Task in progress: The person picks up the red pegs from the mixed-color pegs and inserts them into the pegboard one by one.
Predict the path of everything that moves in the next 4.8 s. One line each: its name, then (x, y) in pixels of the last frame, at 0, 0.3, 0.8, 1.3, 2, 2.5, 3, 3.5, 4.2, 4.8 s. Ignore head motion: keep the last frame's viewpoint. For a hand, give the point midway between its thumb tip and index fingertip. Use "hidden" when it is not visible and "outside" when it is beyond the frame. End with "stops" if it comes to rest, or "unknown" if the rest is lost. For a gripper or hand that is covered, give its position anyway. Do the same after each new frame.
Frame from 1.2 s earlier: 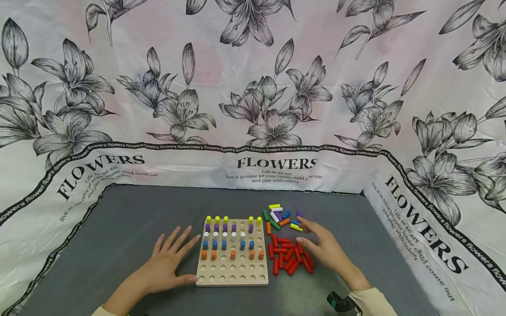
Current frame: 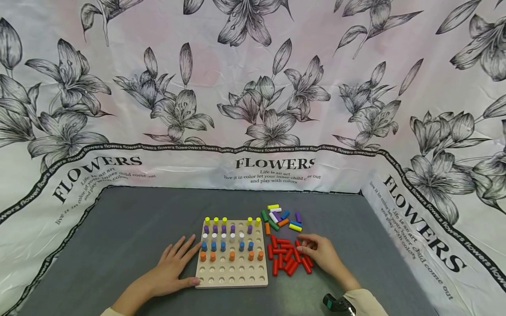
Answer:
red wooden peg: (298, 246) (298, 245) (298, 243) (299, 242) (298, 239) (291, 236) (281, 242) (274, 249) (268, 257) (264, 261)
right hand: (300, 241) (300, 242) (300, 242) (302, 241) (301, 238) (293, 236) (283, 242) (276, 248) (269, 256) (266, 259)

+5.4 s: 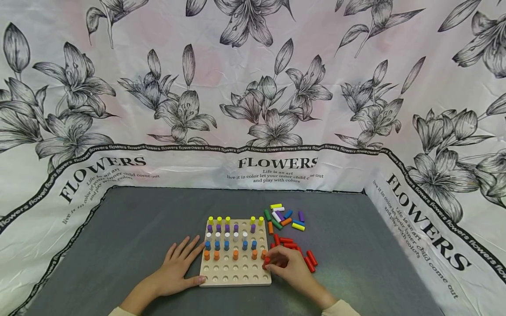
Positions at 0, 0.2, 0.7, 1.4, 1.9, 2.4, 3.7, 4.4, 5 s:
right hand: (269, 260) (268, 260) (268, 261) (267, 262) (267, 261) (273, 255) (314, 248) stops

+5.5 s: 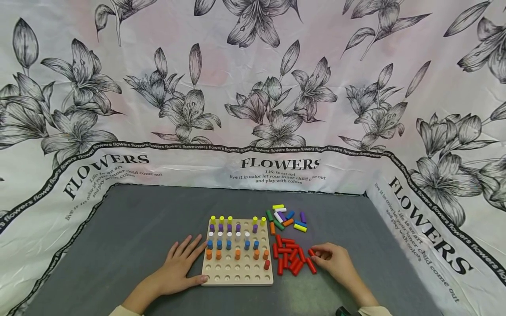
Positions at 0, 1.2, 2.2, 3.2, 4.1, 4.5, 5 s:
red wooden peg: (311, 253) (286, 252) (271, 252) (264, 254) (261, 259) stops
right hand: (314, 252) (286, 252) (272, 252) (266, 253) (263, 259) stops

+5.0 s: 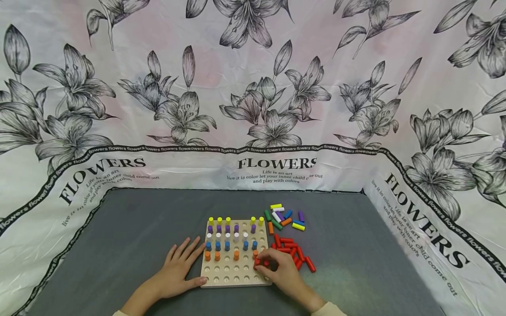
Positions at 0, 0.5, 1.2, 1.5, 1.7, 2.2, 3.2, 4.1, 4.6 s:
right hand: (259, 262) (259, 262) (262, 257) (267, 252) (276, 248) (300, 239) (312, 259) stops

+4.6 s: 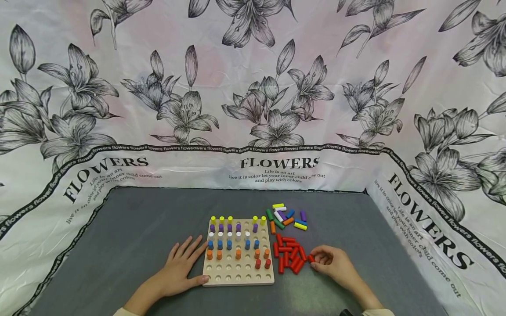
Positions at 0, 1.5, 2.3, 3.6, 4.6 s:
red wooden peg: (311, 259) (297, 250) (281, 249) (260, 251) (253, 258)
right hand: (313, 260) (299, 250) (282, 249) (262, 251) (255, 258)

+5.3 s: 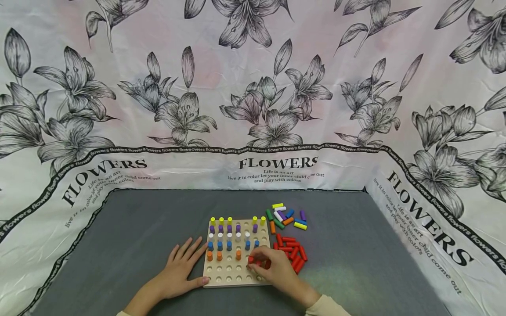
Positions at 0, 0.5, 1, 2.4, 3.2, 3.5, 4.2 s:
right hand: (253, 261) (252, 262) (252, 263) (255, 256) (272, 249) (282, 244) (301, 241)

